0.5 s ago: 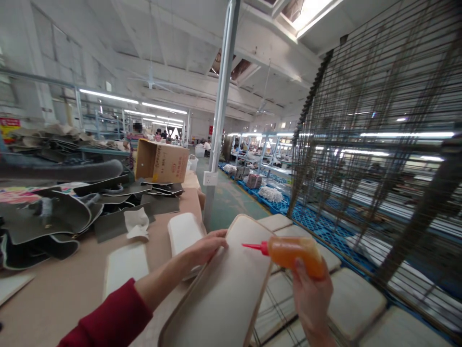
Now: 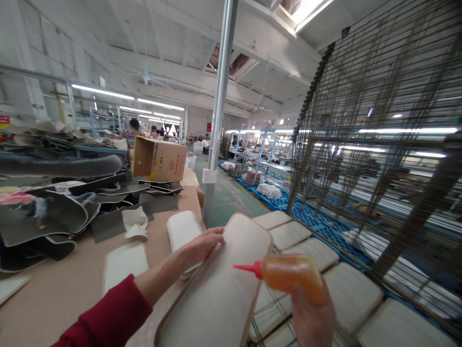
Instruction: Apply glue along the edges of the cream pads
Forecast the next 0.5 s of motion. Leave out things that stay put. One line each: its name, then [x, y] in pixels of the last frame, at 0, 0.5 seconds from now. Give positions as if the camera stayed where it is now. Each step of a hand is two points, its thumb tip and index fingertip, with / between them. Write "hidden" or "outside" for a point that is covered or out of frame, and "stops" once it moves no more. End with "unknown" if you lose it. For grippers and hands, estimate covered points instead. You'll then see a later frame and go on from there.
amber glue bottle with red nozzle: [290, 275] [307, 276]
right hand: [292, 281]/[301, 269] [309, 287]/[324, 276]

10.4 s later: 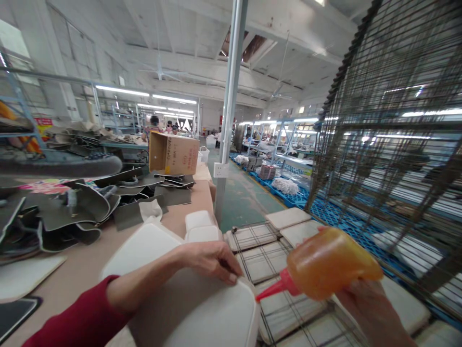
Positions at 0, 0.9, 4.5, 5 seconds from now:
amber glue bottle with red nozzle: [330, 264] [326, 266] [309, 277] [305, 275]
long cream pad with rounded corners: [184, 304] [184, 317] [189, 307] [193, 300]
left hand: [245, 290]/[238, 295] [233, 268]/[214, 273] [203, 242]/[196, 246] [208, 234]/[203, 237]
right hand: [343, 270]/[328, 231] [331, 273]/[322, 258] [312, 283]/[311, 266] [310, 279]/[308, 259]

